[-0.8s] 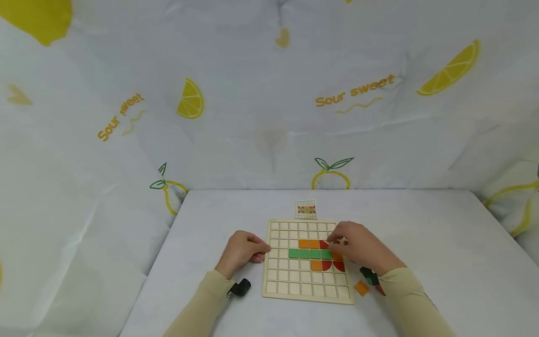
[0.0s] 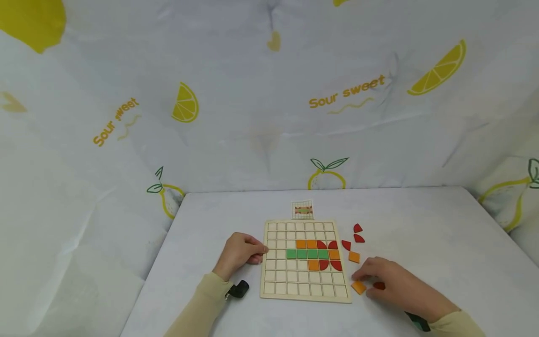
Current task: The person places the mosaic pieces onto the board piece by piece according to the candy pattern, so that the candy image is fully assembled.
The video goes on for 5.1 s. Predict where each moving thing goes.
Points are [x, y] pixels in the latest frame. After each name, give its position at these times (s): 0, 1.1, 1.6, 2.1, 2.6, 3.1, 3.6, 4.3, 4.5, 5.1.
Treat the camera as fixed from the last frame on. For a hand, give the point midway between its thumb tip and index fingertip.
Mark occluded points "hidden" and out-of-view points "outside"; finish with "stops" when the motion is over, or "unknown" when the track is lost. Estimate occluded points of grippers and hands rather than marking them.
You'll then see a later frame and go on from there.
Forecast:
orange square tile: [359, 286] [338, 266] [309, 257] [303, 261] stops
right hand: [365, 289] [346, 270] [317, 261] [310, 265] [310, 266] [309, 269] [324, 252] [354, 239] [352, 242] [355, 245]

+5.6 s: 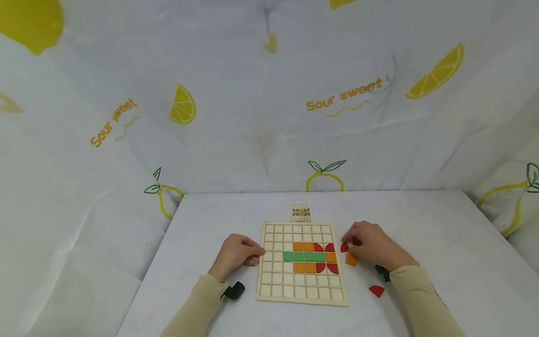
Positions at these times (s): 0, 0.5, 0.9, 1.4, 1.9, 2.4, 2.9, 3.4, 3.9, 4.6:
red quarter-circle tile: [344, 247] [340, 243] [309, 239] [290, 243] stops
right hand: [352, 249] [349, 245] [317, 240] [297, 245] [296, 247] [294, 249] [298, 245] [341, 249] [371, 259] [373, 249]

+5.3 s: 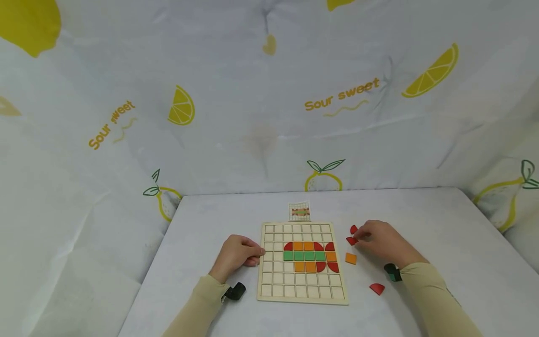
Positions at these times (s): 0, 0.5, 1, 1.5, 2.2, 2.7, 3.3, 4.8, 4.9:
red quarter-circle tile: [352, 241] [351, 239] [358, 245] [361, 250] stops
red quarter-circle tile: [354, 229] [354, 229] [354, 229] [354, 229] [354, 229] [354, 229] [352, 228] [335, 234] [328, 236]
right hand: [362, 244] [356, 243] [363, 249] [369, 252] [367, 252] [368, 246] [365, 235] [343, 238] [336, 241]

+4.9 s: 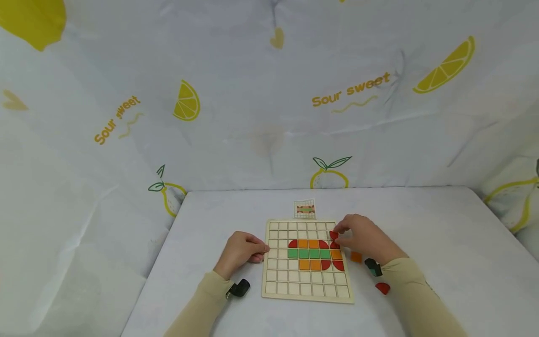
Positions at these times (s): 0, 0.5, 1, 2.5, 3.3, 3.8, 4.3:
red quarter-circle tile: [334, 235] [303, 250] [297, 259] [293, 262] stops
right hand: [342, 239] [311, 255] [304, 265] [301, 267] [339, 253] [379, 252] [374, 251]

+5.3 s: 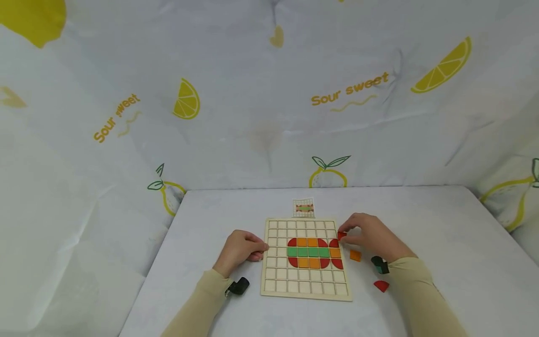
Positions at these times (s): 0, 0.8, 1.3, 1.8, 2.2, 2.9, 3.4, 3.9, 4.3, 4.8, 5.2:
red quarter-circle tile: [342, 235] [301, 239] [298, 244] [299, 244] [299, 242] [299, 242] [299, 242] [282, 238] [279, 241] stops
right hand: [347, 238] [306, 242] [304, 246] [308, 247] [303, 248] [302, 248] [301, 246] [288, 242] [284, 244] [285, 245] [300, 238]

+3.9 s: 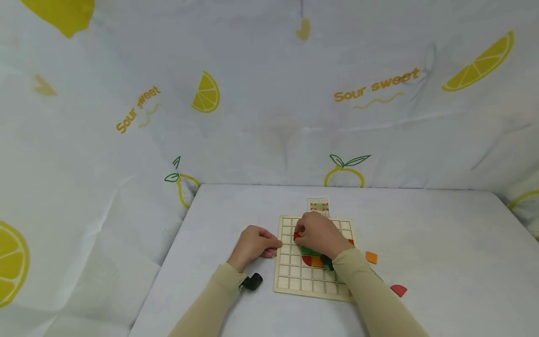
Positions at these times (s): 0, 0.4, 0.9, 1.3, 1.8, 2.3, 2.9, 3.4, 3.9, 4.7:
orange square tile: [371, 257] [371, 257] [371, 257] [372, 257] [372, 257] [372, 257] [372, 256] [348, 242] [312, 241] [296, 249]
right hand: [303, 241] [300, 242] [300, 243] [316, 237] [374, 255] [382, 264] [383, 262] [357, 246] [321, 244] [305, 253]

